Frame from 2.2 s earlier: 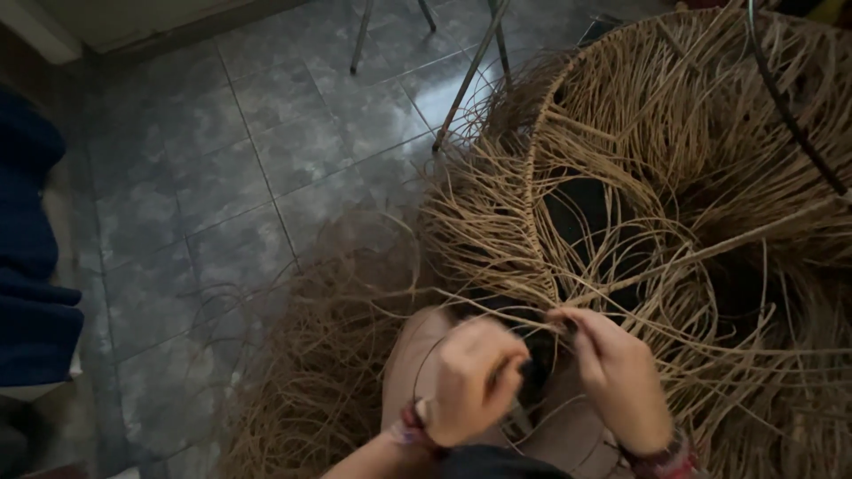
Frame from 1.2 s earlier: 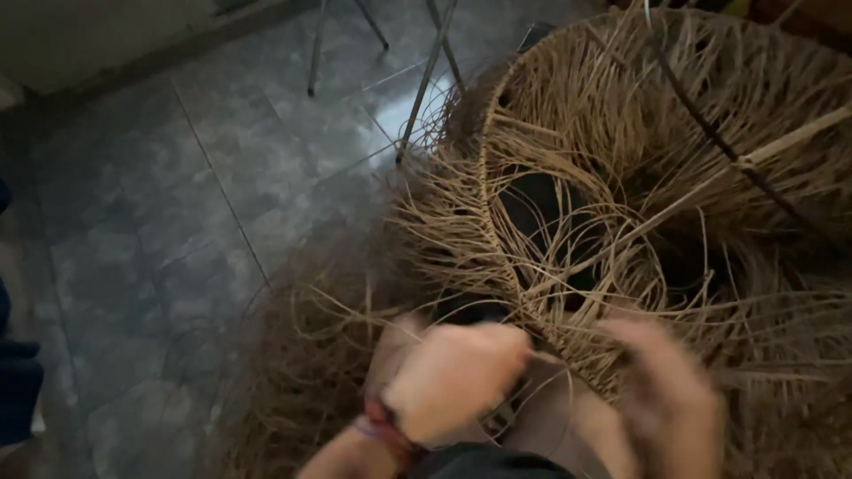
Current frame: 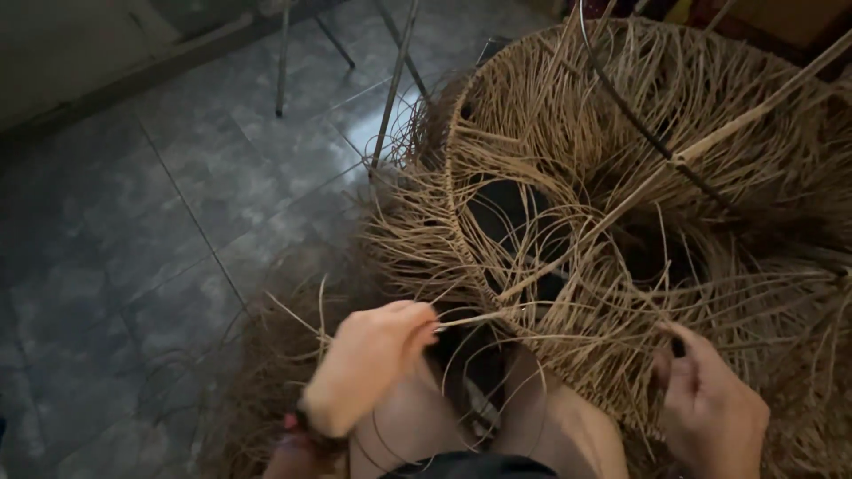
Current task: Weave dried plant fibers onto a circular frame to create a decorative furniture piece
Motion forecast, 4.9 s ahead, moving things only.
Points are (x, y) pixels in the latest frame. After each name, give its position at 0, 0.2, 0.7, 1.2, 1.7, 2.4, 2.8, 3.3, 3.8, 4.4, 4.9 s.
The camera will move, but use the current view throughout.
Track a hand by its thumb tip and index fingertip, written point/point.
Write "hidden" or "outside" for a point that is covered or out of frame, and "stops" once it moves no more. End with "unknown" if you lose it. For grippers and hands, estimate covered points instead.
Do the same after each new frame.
bunch of dried fiber strands: (486, 318) (532, 335) (507, 338) (511, 347) (501, 334) (508, 335) (538, 350) (597, 382) (638, 386) (652, 385) (637, 356)
left hand: (438, 341)/(437, 333) (529, 372)/(528, 360) (468, 342)/(476, 337) (484, 350)/(482, 344) (451, 335)/(447, 330) (475, 350)/(473, 344) (506, 349)/(507, 343) (589, 384)/(596, 375) (603, 362)/(614, 359) (643, 391)/(653, 386) (603, 365)/(617, 357)
right hand: (675, 364)/(654, 326) (577, 361)/(558, 323) (556, 347)/(535, 318) (550, 349)/(531, 315) (571, 345)/(547, 316) (558, 344)/(538, 312) (593, 375)/(574, 334) (636, 421)/(619, 372) (726, 445)/(701, 407) (683, 434)/(665, 391) (683, 420)/(659, 385)

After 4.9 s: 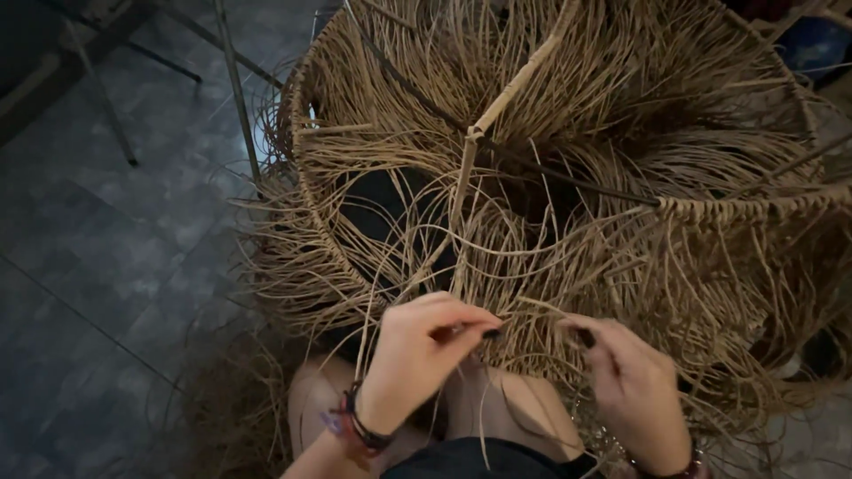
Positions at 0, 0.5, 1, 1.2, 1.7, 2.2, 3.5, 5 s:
bunch of dried fiber strands: (530, 306) (519, 312) (513, 323) (508, 327) (505, 334) (491, 368) (491, 359) (494, 359)
left hand: (495, 332)/(504, 320) (502, 334)/(515, 323) (503, 325)/(520, 309) (497, 323)/(510, 317) (477, 358)/(482, 350) (427, 386)/(425, 330) (439, 370)/(451, 353) (480, 389)/(478, 337)
right hand: (591, 347)/(562, 321) (562, 351)/(538, 326) (533, 356)/(516, 347) (533, 354)/(517, 336) (531, 358)/(516, 345) (573, 383)/(554, 367) (541, 361)/(530, 361) (506, 371)/(500, 360)

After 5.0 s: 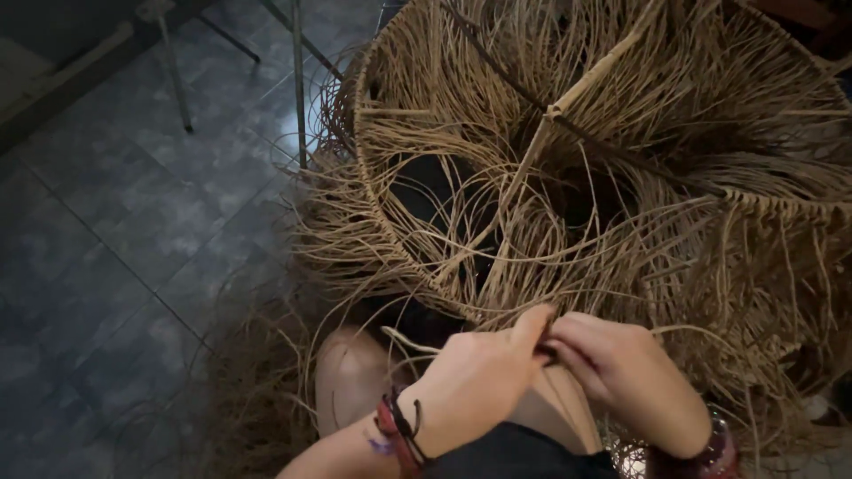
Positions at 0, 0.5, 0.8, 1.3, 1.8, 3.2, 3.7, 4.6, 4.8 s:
bunch of dried fiber strands: (546, 339) (498, 311) (500, 295) (461, 305) (473, 317) (537, 302) (621, 224) (522, 151) (535, 122)
left hand: (533, 362)/(535, 315) (443, 328)/(441, 323) (392, 318)/(392, 307) (421, 326)/(428, 317) (403, 334)/(403, 313) (453, 288)/(468, 269) (587, 280)/(599, 276) (609, 319)/(624, 312) (668, 221)/(674, 216)
right hand: (553, 353)/(547, 344) (575, 327)/(575, 264) (620, 301)/(600, 287) (507, 394)/(487, 300) (549, 329)/(542, 327) (637, 350)/(618, 340) (707, 273)/(695, 240) (621, 317)/(606, 278) (633, 283)/(638, 274)

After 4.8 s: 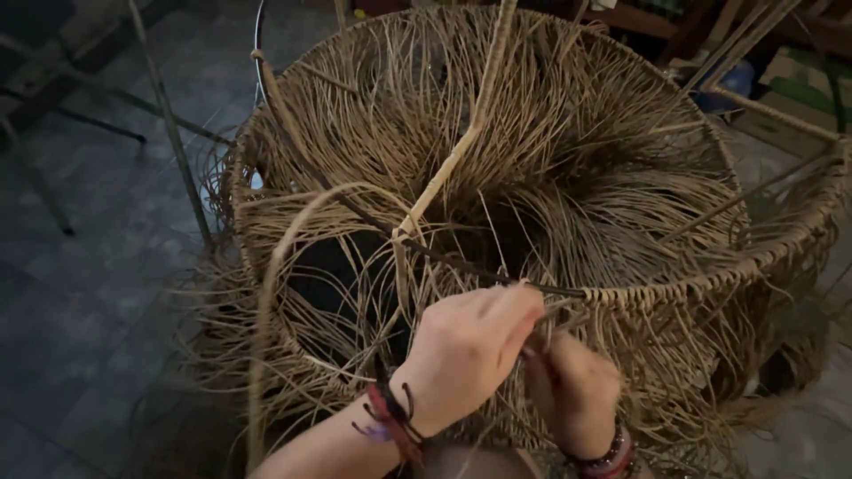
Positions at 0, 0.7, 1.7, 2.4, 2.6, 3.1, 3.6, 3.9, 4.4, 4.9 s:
bunch of dried fiber strands: (386, 206) (482, 283) (501, 326) (502, 325) (505, 332) (506, 336) (504, 330) (507, 333) (498, 332) (498, 341)
left hand: (531, 304)/(535, 298) (504, 352)/(510, 346) (496, 432)/(493, 440) (514, 372)/(520, 394) (513, 424)/(521, 431) (509, 395)/(512, 421) (503, 390)/(507, 403) (509, 390)/(517, 404) (497, 398)/(489, 409) (497, 423)/(472, 436)
right hand: (531, 347)/(533, 338) (526, 366)/(513, 365) (532, 363)/(522, 343) (537, 366)/(520, 345) (542, 367)/(521, 340) (536, 366)/(520, 344) (537, 365)/(523, 340) (532, 366)/(520, 343) (529, 362)/(516, 338) (525, 366)/(513, 341)

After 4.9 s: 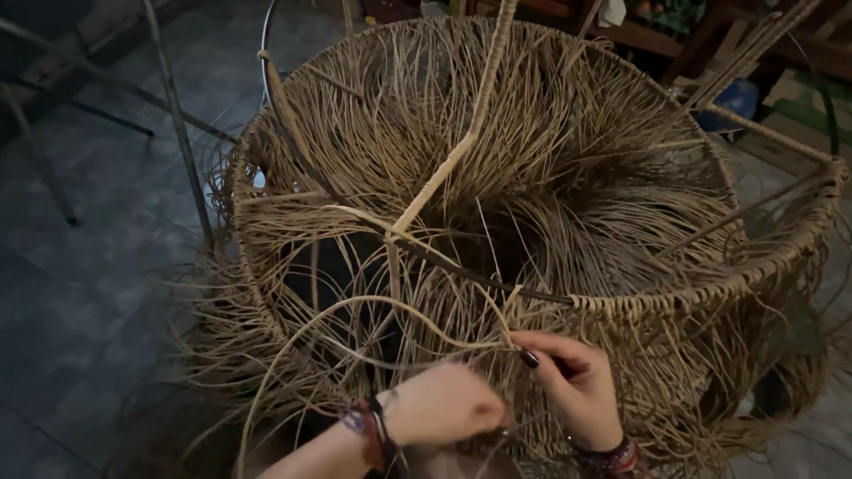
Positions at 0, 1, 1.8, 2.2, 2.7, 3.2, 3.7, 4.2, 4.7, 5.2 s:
bunch of dried fiber strands: (503, 335) (506, 334) (506, 332) (505, 332) (517, 312) (520, 314) (517, 325) (518, 338) (497, 328) (517, 333)
left hand: (500, 414)/(475, 426) (502, 394)/(486, 401) (496, 429)/(469, 434) (501, 408)/(477, 418) (497, 315)/(503, 348) (481, 193)/(478, 230) (482, 185)/(480, 225) (493, 391)/(482, 415) (498, 385)/(495, 410) (517, 441)/(521, 412)
right hand: (529, 360)/(518, 335) (535, 361)/(519, 333) (535, 358)/(521, 333) (527, 363)/(516, 334) (523, 362)/(517, 338) (529, 372)/(526, 364) (525, 377)/(522, 367) (516, 400)/(514, 396) (525, 322)/(526, 290) (567, 336)/(584, 296)

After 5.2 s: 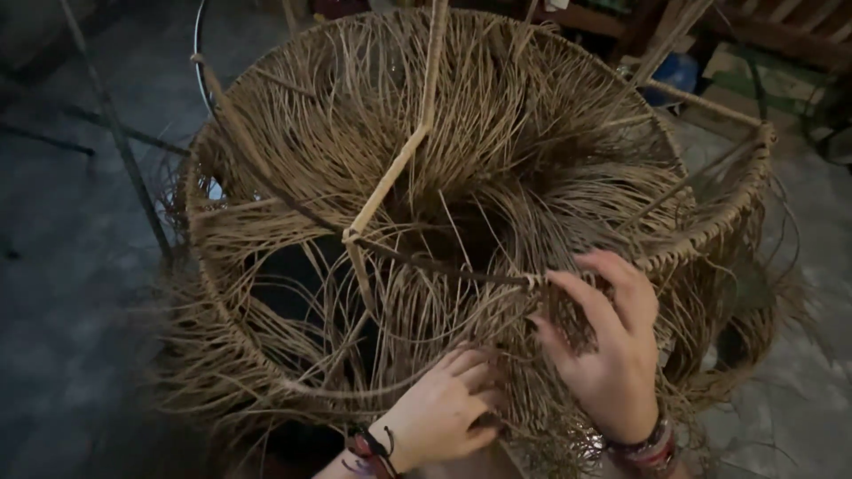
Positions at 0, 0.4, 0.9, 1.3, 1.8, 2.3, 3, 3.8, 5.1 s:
bunch of dried fiber strands: (490, 326) (501, 322) (510, 292) (522, 330) (512, 347) (527, 361) (511, 343) (541, 319) (616, 380)
left hand: (499, 431)/(501, 403) (479, 380)/(450, 322) (494, 353)/(502, 332) (527, 472)/(523, 446) (492, 457)/(458, 418) (494, 468)/(484, 418) (469, 467)/(486, 473) (541, 333)/(553, 341) (499, 470)/(481, 411)
right hand: (536, 324)/(549, 283) (564, 406)/(559, 393) (573, 435)/(568, 415) (519, 417)/(501, 403) (514, 437)/(533, 397) (490, 474)/(488, 413) (492, 392)/(484, 382) (531, 457)/(503, 443) (690, 393)/(697, 372)

